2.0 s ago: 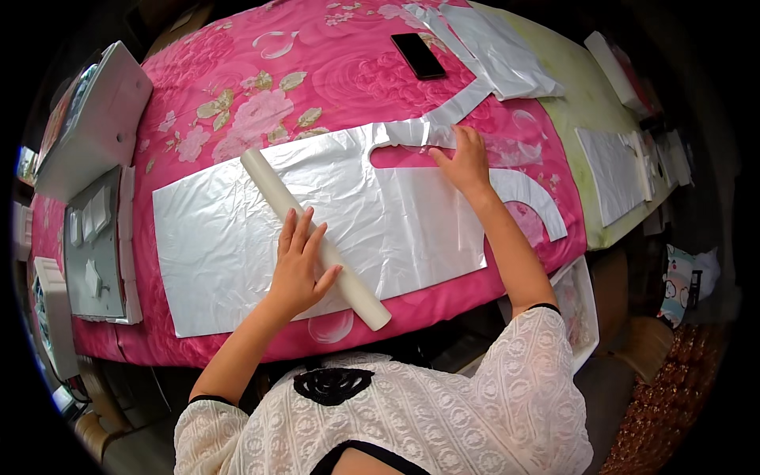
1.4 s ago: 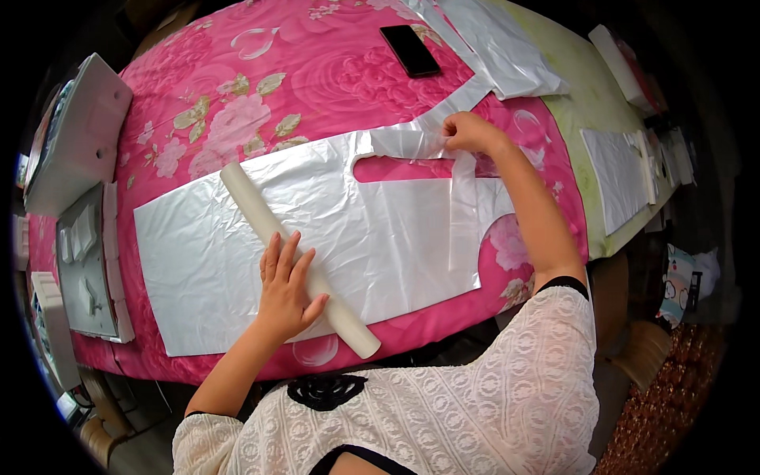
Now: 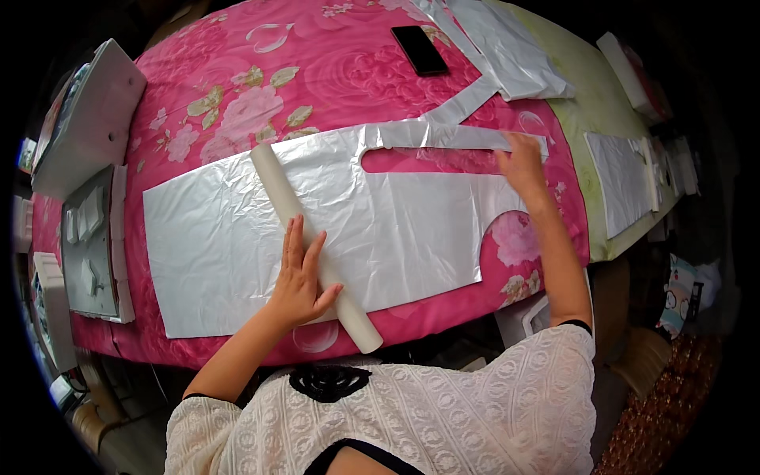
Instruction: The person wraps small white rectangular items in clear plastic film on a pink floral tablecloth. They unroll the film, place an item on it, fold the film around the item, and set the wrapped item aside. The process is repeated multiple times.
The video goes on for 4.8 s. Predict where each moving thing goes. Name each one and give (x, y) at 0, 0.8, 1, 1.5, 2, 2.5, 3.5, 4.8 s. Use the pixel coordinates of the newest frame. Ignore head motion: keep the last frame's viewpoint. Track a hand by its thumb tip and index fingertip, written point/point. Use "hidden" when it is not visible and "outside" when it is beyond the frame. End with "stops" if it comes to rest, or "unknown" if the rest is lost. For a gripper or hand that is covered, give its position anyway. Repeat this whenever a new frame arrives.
white plastic pipe: (312, 253) (367, 262) (368, 262) (358, 270) (366, 256) (367, 256) (363, 250) (363, 250)
thin translucent plastic apron: (330, 232) (336, 224) (337, 225) (329, 244) (312, 230) (300, 243) (313, 227) (283, 227)
left hand: (341, 286)/(322, 233) (380, 281)/(372, 224) (383, 280)/(374, 224) (340, 278)/(343, 278) (201, 256)/(205, 257) (289, 253)/(299, 229) (360, 287)/(344, 234) (368, 275)/(356, 230)
right hand: (498, 151)/(501, 130) (544, 212)/(550, 200) (545, 213)/(550, 208) (327, 340)/(329, 326) (375, 336)/(399, 330) (374, 337)/(398, 331) (380, 124)/(373, 127) (165, 300)/(155, 265)

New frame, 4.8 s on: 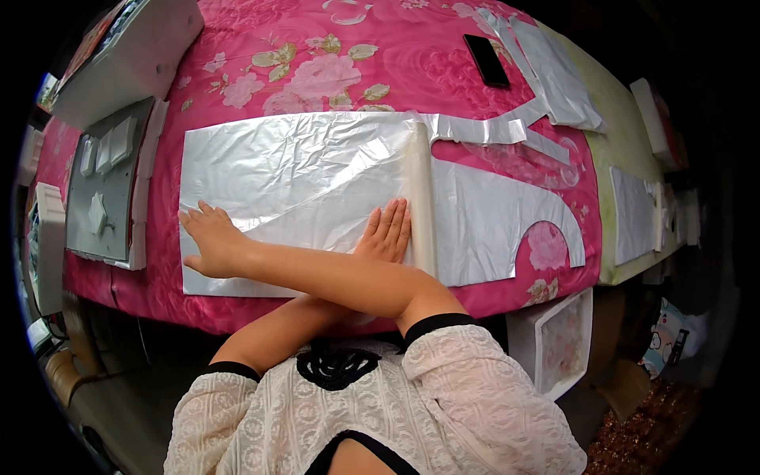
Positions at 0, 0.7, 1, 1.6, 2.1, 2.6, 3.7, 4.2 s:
white plastic pipe: (422, 226) (415, 231) (332, 240) (243, 247) (207, 253) (225, 248) (286, 285) (287, 288)
thin translucent plastic apron: (338, 196) (330, 208) (283, 211) (234, 219) (201, 226) (215, 218) (294, 256) (295, 261)
left hand: (407, 257)/(405, 212) (391, 271)/(383, 202) (239, 269)/(225, 233) (214, 325)/(198, 301) (234, 329)/(216, 303) (249, 339)/(265, 311) (271, 339)/(287, 335) (271, 347)/(289, 339)
right hand: (188, 254)/(183, 214) (419, 260)/(407, 222) (296, 319)/(269, 294) (230, 252)/(207, 225) (189, 210)/(206, 160) (193, 192)/(203, 169) (350, 133)/(348, 134) (320, 186)/(331, 193)

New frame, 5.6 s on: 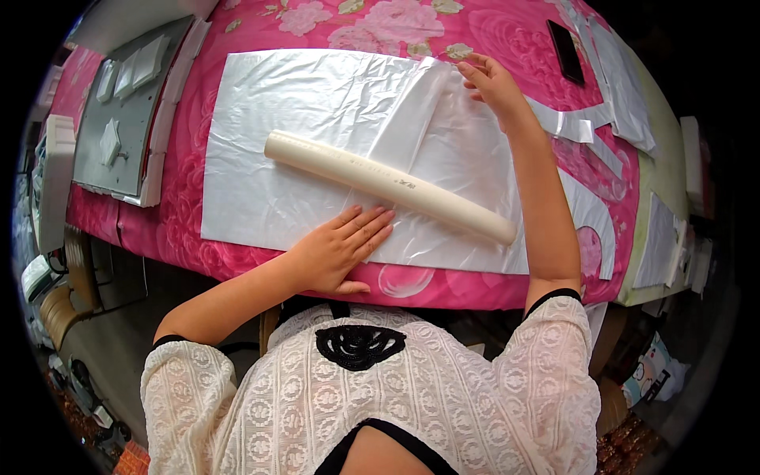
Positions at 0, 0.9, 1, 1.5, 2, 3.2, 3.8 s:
white plastic pipe: (392, 184) (395, 201) (389, 166) (386, 91) (388, 98) stops
thin translucent plastic apron: (398, 142) (384, 165) (383, 159) (375, 182) (377, 216) (386, 172) (387, 169)
left hand: (374, 291)/(387, 225) (398, 303)/(397, 248) (398, 303)/(397, 249) (368, 301)/(384, 271) (366, 290)/(368, 277) (391, 242)/(382, 184) (366, 202)/(371, 194)
right hand: (459, 65)/(463, 59) (422, 214)/(401, 186) (415, 177)/(395, 149) (411, 139)/(396, 111) (402, 231)/(379, 212) (395, 191)/(406, 179) (412, 180)/(390, 156)

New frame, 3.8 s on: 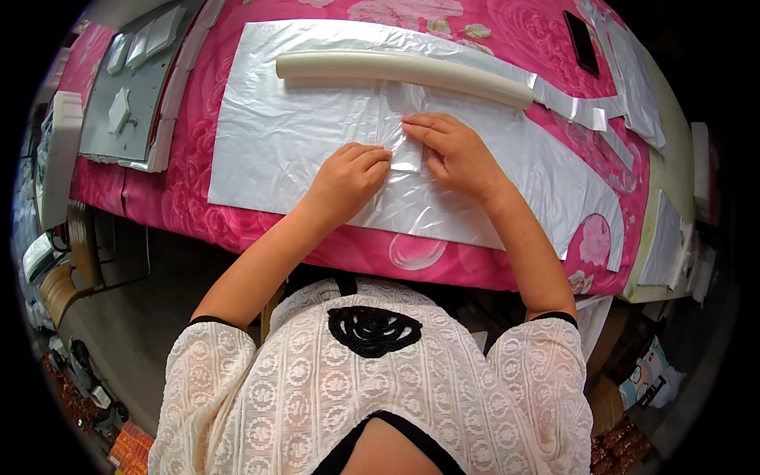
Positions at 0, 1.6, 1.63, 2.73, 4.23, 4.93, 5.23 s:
thin translucent plastic apron: (404, 140) (399, 196) (400, 200) (402, 190) (390, 167) (247, 216) (117, 106)
left hand: (381, 172)/(387, 164) (376, 241)/(387, 230) (378, 243)/(388, 232) (378, 218)/(392, 184) (393, 207)/(375, 149) (235, 229)/(234, 225) (107, 120)/(95, 112)
right hand: (428, 153)/(408, 127) (420, 220)/(413, 207) (420, 219)/(413, 206) (422, 201)/(420, 192) (391, 164)/(396, 125) (289, 260)/(281, 204) (321, 239)/(321, 188)

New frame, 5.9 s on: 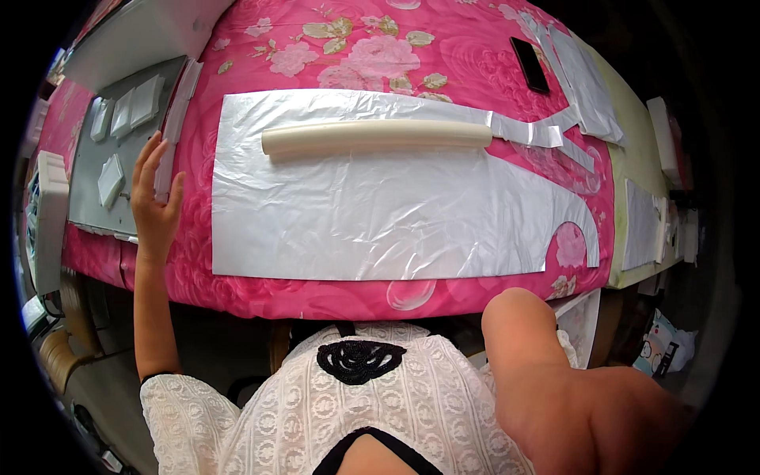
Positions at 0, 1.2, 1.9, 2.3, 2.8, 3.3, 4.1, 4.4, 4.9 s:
white plastic pipe: (378, 134) (433, 209) (471, 224) (484, 222) (470, 223) stops
thin translucent plastic apron: (374, 194) (374, 194) (454, 204) (421, 196) (385, 185) (403, 192) (404, 188) (408, 189) (438, 187)
left hand: (177, 173)/(166, 139) (446, 253)/(456, 207) (486, 269)/(494, 230) (413, 219)/(407, 226) (277, 192)/(281, 191) (425, 224)/(446, 191) (445, 236)/(443, 196) stops
right hand: outside (498, 224)/(505, 196) (560, 218)/(565, 221) (445, 295)/(461, 270) (452, 304)/(469, 300) (452, 305)/(468, 300) (474, 122)/(460, 129) (539, 119)/(530, 110) (622, 122)/(614, 98)

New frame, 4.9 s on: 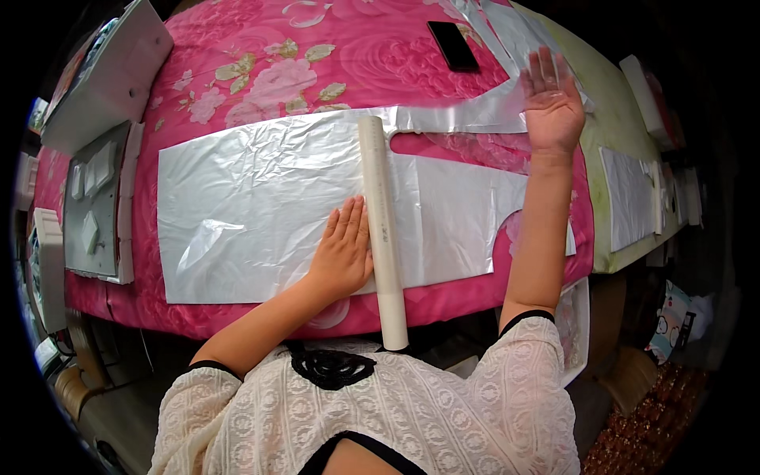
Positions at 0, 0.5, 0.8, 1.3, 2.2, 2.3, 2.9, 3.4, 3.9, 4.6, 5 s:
white plastic pipe: (382, 230) (382, 230) (382, 230) (376, 230) (246, 248) (248, 246) (226, 253) (189, 257) (197, 248) (266, 219) (268, 270)
thin translucent plastic apron: (330, 202) (308, 201) (288, 209) (285, 212) (208, 239) (207, 238) (208, 229) (181, 229) (181, 218) (267, 182) (273, 236)
left hand: (368, 249)/(363, 207) (377, 249)/(374, 206) (380, 247)/(373, 205) (321, 259)/(309, 201) (205, 307)/(171, 285) (211, 287)/(176, 265) (201, 326)/(192, 312) (214, 321)/(172, 299) (210, 331)/(227, 303) (255, 283)/(267, 274) (255, 329)/(273, 327)
right hand: (566, 80)/(550, 53) (170, 252)/(175, 216) (269, 267)/(247, 226) (370, 271)/(356, 226) (251, 271)/(229, 234) (258, 271)/(235, 232) (220, 279)/(198, 244) (175, 255)/(155, 235) (164, 215)/(183, 190) (234, 219)/(254, 202) (318, 131)/(322, 133)

